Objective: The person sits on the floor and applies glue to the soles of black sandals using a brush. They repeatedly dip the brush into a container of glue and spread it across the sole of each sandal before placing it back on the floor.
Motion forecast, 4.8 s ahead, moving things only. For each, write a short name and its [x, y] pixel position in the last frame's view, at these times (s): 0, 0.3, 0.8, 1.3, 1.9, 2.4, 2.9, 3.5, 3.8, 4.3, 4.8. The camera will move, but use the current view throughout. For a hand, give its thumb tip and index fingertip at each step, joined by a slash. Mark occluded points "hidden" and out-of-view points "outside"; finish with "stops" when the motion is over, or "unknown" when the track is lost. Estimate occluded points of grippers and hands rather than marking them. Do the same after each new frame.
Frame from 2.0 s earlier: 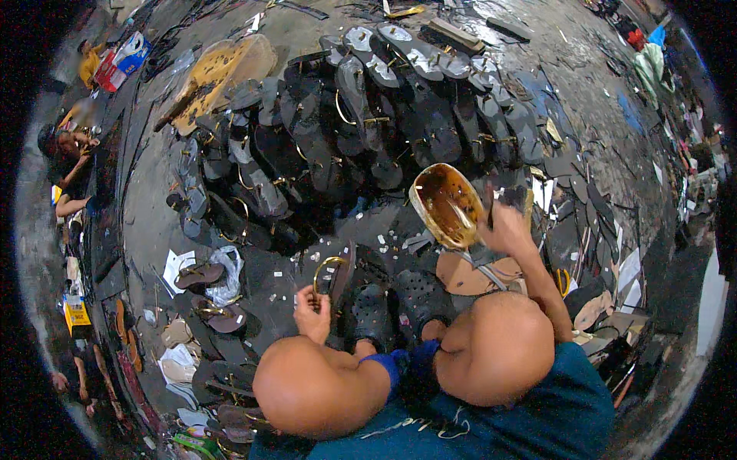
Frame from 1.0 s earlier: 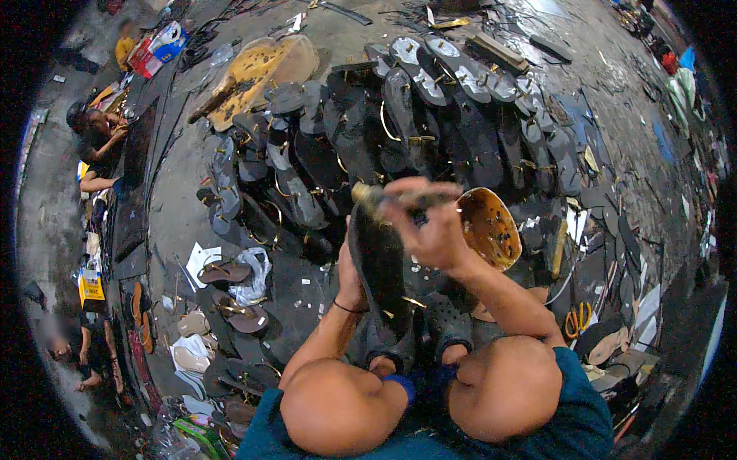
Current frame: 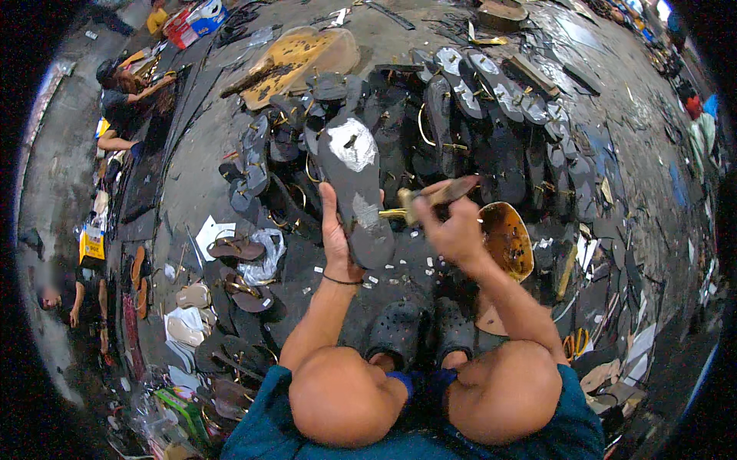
wooden-handled glue brush: [438, 195] [436, 185] [444, 198] [474, 228] [528, 226] [529, 257] [475, 202] [449, 188] [451, 206] [428, 216] [448, 187]
black sandal with gold strap: [355, 190] [370, 191] [344, 192] [291, 147] stops
black sandal with gold strap: [236, 248] [236, 248] [236, 248] [236, 248] [242, 254] [377, 283] [397, 247] [403, 248] [390, 245] [375, 229] [378, 196]
left hand: [325, 189]/[366, 185] [346, 191]/[380, 190] [325, 198]/[352, 191] [253, 198]/[258, 193] [229, 259]/[233, 256] [393, 281]/[390, 260] [369, 215]/[392, 204] [363, 216]/[387, 212] [347, 213]/[377, 212] [334, 226]/[379, 225] [344, 189]/[392, 190]
right hand: [411, 211]/[418, 204] [411, 207]/[415, 200] [419, 209]/[423, 204] [456, 234]/[458, 225] [512, 235]/[521, 232] [516, 271]/[517, 267] [447, 205]/[451, 197] [426, 207]/[432, 198] [436, 204]/[437, 201] [411, 227]/[412, 218] [409, 217]/[411, 206]

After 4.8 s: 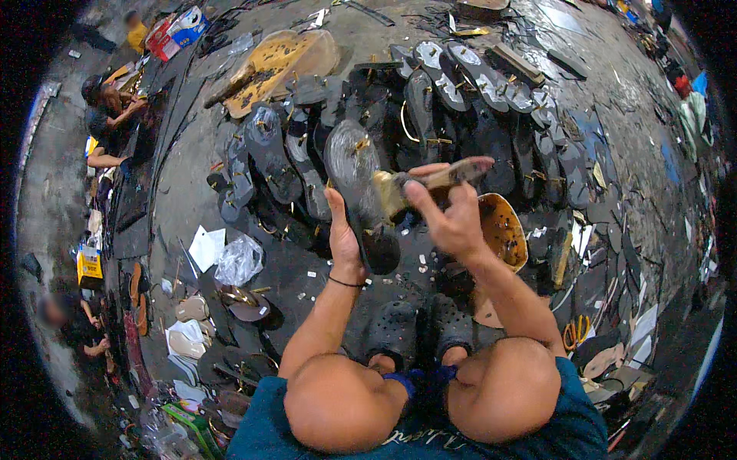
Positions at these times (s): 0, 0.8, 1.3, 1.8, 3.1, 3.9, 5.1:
wooden-handled glue brush: [432, 182] [419, 235] [532, 220] [528, 253] [466, 213] [439, 183] [422, 199]
black sandal with gold strap: [362, 195] [364, 202] [328, 154] stops
black sandal with gold strap: [244, 304] [244, 304] [247, 301] [303, 326] [380, 276] [377, 234] [347, 185]
left hand: [327, 191]/[377, 189] [333, 198]/[364, 190] [249, 299]/[218, 294] [279, 322]/[277, 306] [379, 255]/[380, 238] [342, 221]/[364, 210] [302, 185]/[350, 181]
right hand: [393, 216]/[395, 204] [400, 249]/[401, 233] [506, 216]/[514, 210] [517, 259]/[530, 250] [447, 224]/[449, 209] [408, 197]/[409, 187] [405, 211]/[410, 202]

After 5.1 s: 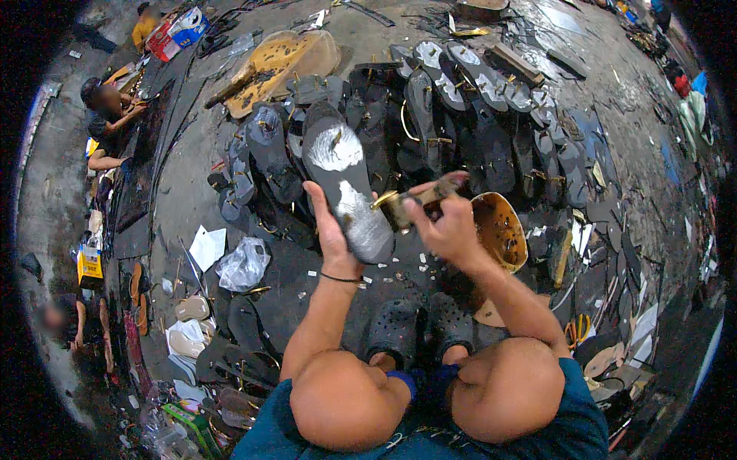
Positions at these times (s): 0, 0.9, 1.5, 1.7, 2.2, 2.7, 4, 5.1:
wooden-handled glue brush: [421, 198] [499, 212] [519, 223] [532, 259] [520, 275] [436, 200] [383, 237] [494, 103]
black sandal with gold strap: [347, 184] [390, 132] [397, 111] stops
black sandal with gold strap: [234, 366] [234, 366] [238, 371] [339, 330] [384, 297] [383, 253] [355, 189] [472, 64]
black sandal with gold strap: [246, 323] [246, 323] [246, 323] [246, 323] [246, 323] [246, 323] [246, 323] [247, 299]
left hand: [302, 184]/[349, 180] [359, 130]/[393, 126] [245, 338]/[222, 329] [287, 313]/[269, 303] [403, 301]/[393, 278] [351, 219]/[380, 208] [322, 191]/[362, 184] [265, 302]/[259, 275]
right hand: [405, 210]/[409, 201] [492, 211]/[487, 205] [507, 234]/[518, 234] [522, 263]/[533, 258] [508, 283]/[510, 280] [412, 221]/[414, 207] [381, 230]/[383, 216] [478, 92]/[475, 101]

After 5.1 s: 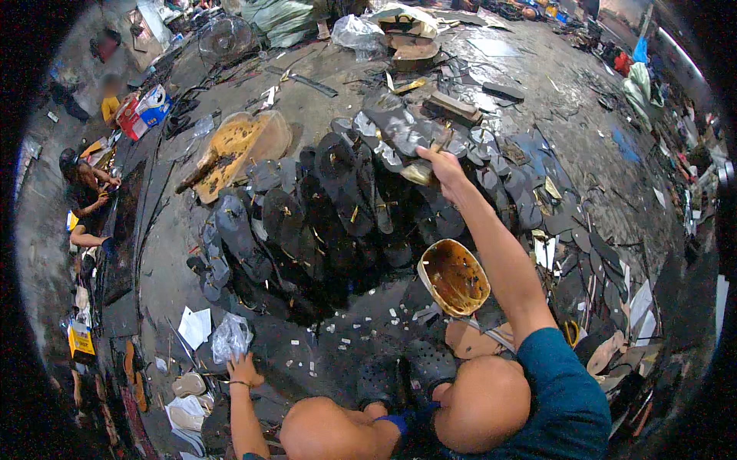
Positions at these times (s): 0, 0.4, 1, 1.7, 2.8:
wooden-handled glue brush: [428, 159] [452, 255] [488, 323] [394, 266] [383, 274]
black sandal with gold strap: [240, 374] [232, 361] [353, 372] [352, 307] [345, 307]
left hand: [257, 375]/[247, 350] [213, 371]/[202, 354] [355, 348]/[347, 342] [380, 309]/[366, 290] [319, 286]/[342, 283]
right hand: [411, 153]/[412, 161] [446, 253]/[452, 248] [482, 328]/[489, 317] [387, 278]/[387, 263] [362, 282]/[362, 269]

